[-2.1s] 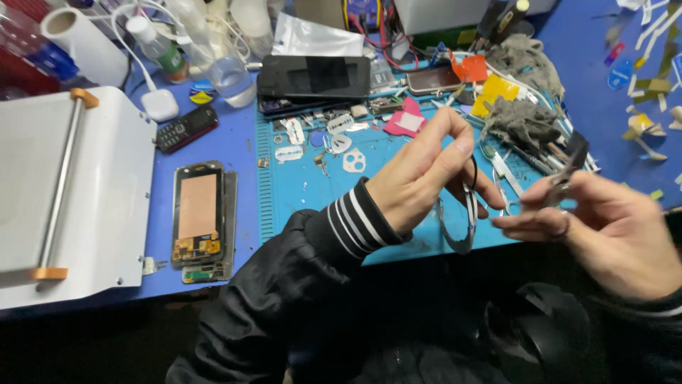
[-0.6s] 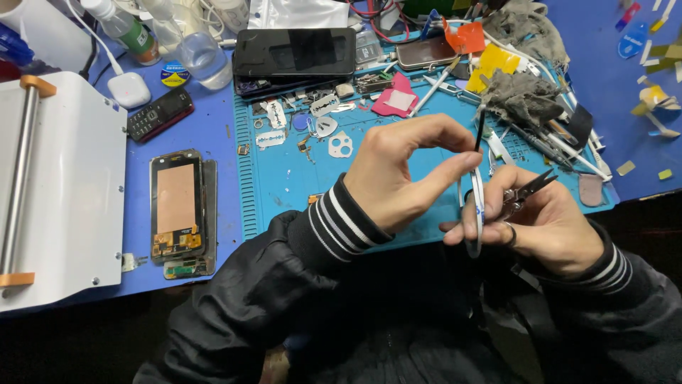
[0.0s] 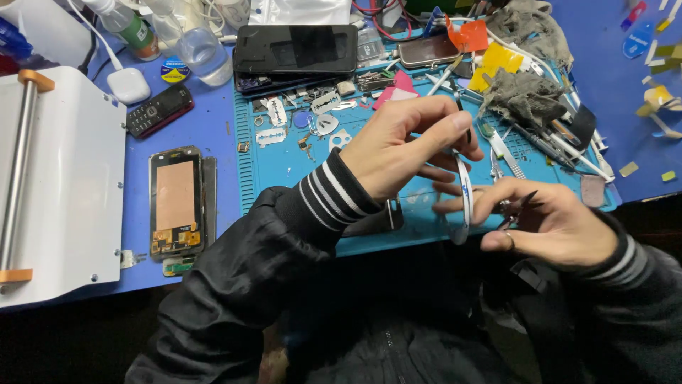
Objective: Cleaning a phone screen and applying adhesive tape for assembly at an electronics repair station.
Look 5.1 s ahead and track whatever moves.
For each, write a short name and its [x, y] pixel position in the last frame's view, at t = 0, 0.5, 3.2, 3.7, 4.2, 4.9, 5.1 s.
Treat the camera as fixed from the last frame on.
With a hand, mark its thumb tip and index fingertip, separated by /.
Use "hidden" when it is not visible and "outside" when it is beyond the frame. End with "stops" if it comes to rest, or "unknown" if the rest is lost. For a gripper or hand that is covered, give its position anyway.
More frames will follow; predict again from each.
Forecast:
dark-bladed scissors: [515, 211] [526, 181] hidden hidden hidden hidden hidden
long white adhesive tape strip: hidden hidden [424, 236] [413, 244] [413, 240] [439, 221] [436, 203]
left hand: [467, 116]/[468, 150] [492, 149]/[480, 153] [417, 241]/[421, 239] [402, 242]/[405, 240] [410, 240]/[409, 238] [400, 232]/[385, 211] [406, 227]/[378, 179]
right hand: [488, 241]/[479, 220] [530, 210]/[501, 159] unknown

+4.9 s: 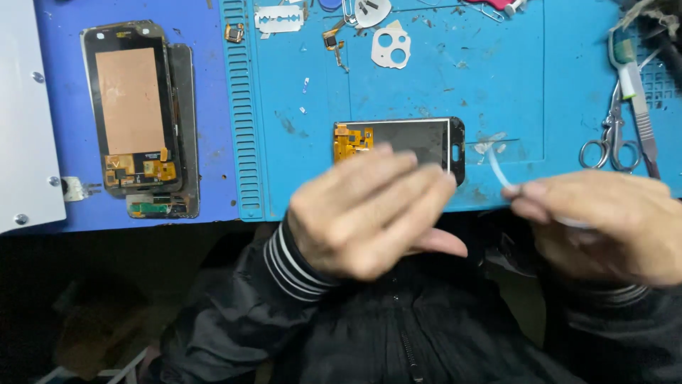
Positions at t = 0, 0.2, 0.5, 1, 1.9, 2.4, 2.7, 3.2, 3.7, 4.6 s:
long white adhesive tape strip: [509, 189] [509, 151] [489, 152] [481, 153] [477, 153] [479, 158] [466, 158] [461, 158] [464, 160] [460, 155]
black-backed phone screen with orange flex cable: [400, 147] [404, 149] [405, 148] [407, 144] [408, 147] [408, 149] [408, 152] [409, 155] stops
left hand: [469, 231]/[447, 181] [458, 189]/[441, 108] [458, 183]/[450, 100] [464, 165]/[449, 99] [458, 158]/[426, 154] [466, 187]/[425, 147] [461, 177]/[436, 127] [459, 180]/[441, 121] [467, 183]/[433, 116] [467, 179]/[437, 124]
right hand: [510, 207]/[519, 188] [510, 155]/[519, 140] [492, 162]/[490, 148] [470, 173]/[475, 161] [476, 169]/[478, 160] [488, 178]/[479, 163] [468, 178]/[466, 165] [465, 174]/[466, 166] [469, 178]/[471, 170] [467, 169]/[469, 160]

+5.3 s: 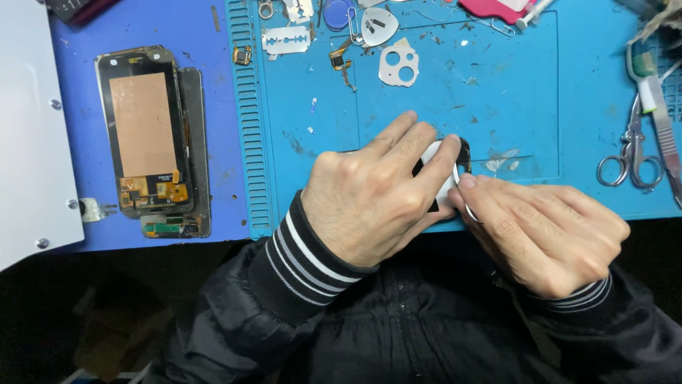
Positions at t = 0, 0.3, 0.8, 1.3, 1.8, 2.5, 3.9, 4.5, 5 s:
left hand: [464, 190]/[447, 140] [464, 178]/[438, 144] [466, 194]/[434, 144] [445, 212]/[431, 144] [449, 209]/[433, 145] [453, 204]/[432, 144] [455, 188]/[449, 144] [467, 213]/[448, 201] [485, 231]/[469, 214]
right hand: [460, 197]/[465, 185] [455, 199]/[463, 189] [462, 202]/[463, 196] [471, 196]/[457, 187] [470, 193]/[458, 185] [477, 203]/[457, 187] [467, 217]/[469, 206] [475, 219]/[487, 205] [482, 225]/[488, 204]

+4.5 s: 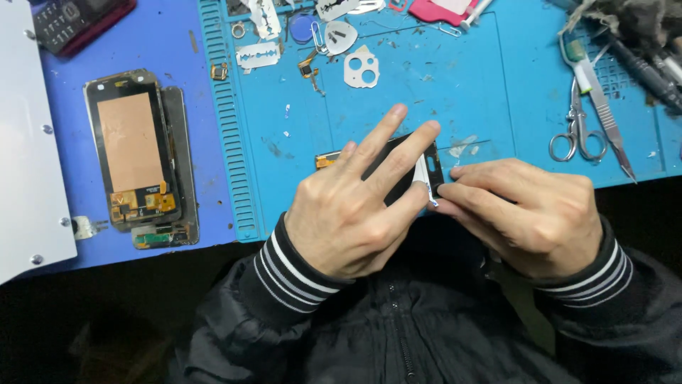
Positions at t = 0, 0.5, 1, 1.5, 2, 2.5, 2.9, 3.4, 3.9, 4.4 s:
small silver folding scissors: [575, 125] [575, 125] [575, 125] [583, 141] [496, 185] [464, 192] [449, 196] [449, 197] [449, 197] [517, 177]
left hand: [426, 195]/[411, 188] [444, 210]/[431, 198] [434, 200]/[423, 197] [440, 196]/[431, 190] [436, 194]/[431, 184] [431, 193]/[429, 183] [430, 194]/[428, 187] [427, 191]/[426, 183] [416, 187]/[424, 188] [425, 187]/[425, 177]
right hand: [440, 203]/[449, 190] [445, 207]/[449, 188] [543, 163]/[545, 160] [609, 158]/[601, 134] [523, 187]/[505, 160] [499, 178]/[512, 175] [494, 174]/[500, 185] [499, 175]/[497, 183] [498, 179]/[494, 187] [541, 169]/[514, 141]

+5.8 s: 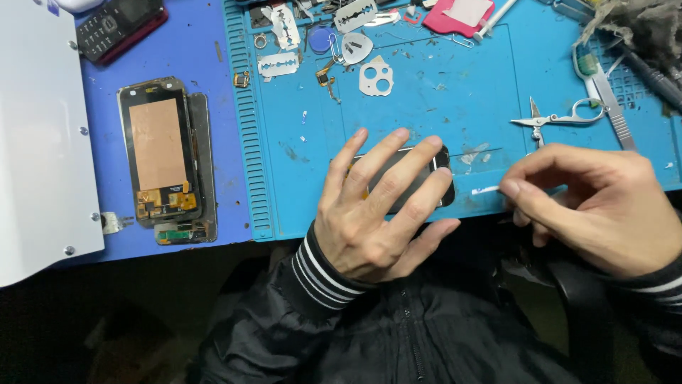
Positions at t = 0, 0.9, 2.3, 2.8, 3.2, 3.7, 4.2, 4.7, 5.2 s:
short white adhesive tape piece: [487, 190] [482, 184] [410, 197] [409, 199] [410, 197] [420, 195] stops
black-backed phone screen with orange flex cable: [394, 179] [390, 181] [372, 172] [372, 173] [373, 173] [375, 174] stops
left hand: [455, 219]/[446, 174] [440, 204]/[435, 128] [385, 195]/[381, 194] [378, 198]/[381, 193] [381, 211]/[375, 208] [387, 213]/[383, 207] [387, 223]/[380, 215] [395, 230]/[391, 208] [395, 230]/[393, 209]
right hand: [505, 187]/[504, 196] [501, 192]/[499, 186] [427, 198]/[425, 195] [428, 200]/[424, 198] [428, 200]/[431, 198] [429, 202]/[435, 197] [459, 186]/[446, 175] [429, 220]/[407, 208] [422, 215]/[409, 202]

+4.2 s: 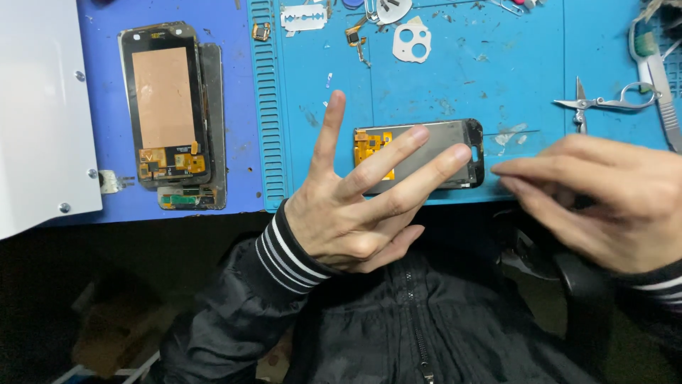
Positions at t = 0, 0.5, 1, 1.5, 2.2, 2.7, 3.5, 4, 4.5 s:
metal tweezers: [667, 113] [667, 113] [667, 113] [667, 113] [667, 113] [667, 103] [581, 156] [566, 124] [567, 124]
left hand: [420, 212]/[413, 203] [429, 221]/[427, 197] [430, 221]/[430, 198] [426, 218]/[425, 204] [441, 209]/[442, 193] [444, 200]/[451, 187] [431, 192]/[427, 191] [430, 194]/[422, 190] [426, 198]/[421, 192]
right hand: [508, 182]/[495, 168] [469, 214]/[446, 199] [459, 207]/[447, 193] [499, 217]/[485, 192] outside [664, 120]/[680, 118] [538, 155]/[560, 150] [521, 132]/[547, 123] [523, 129]/[549, 122]

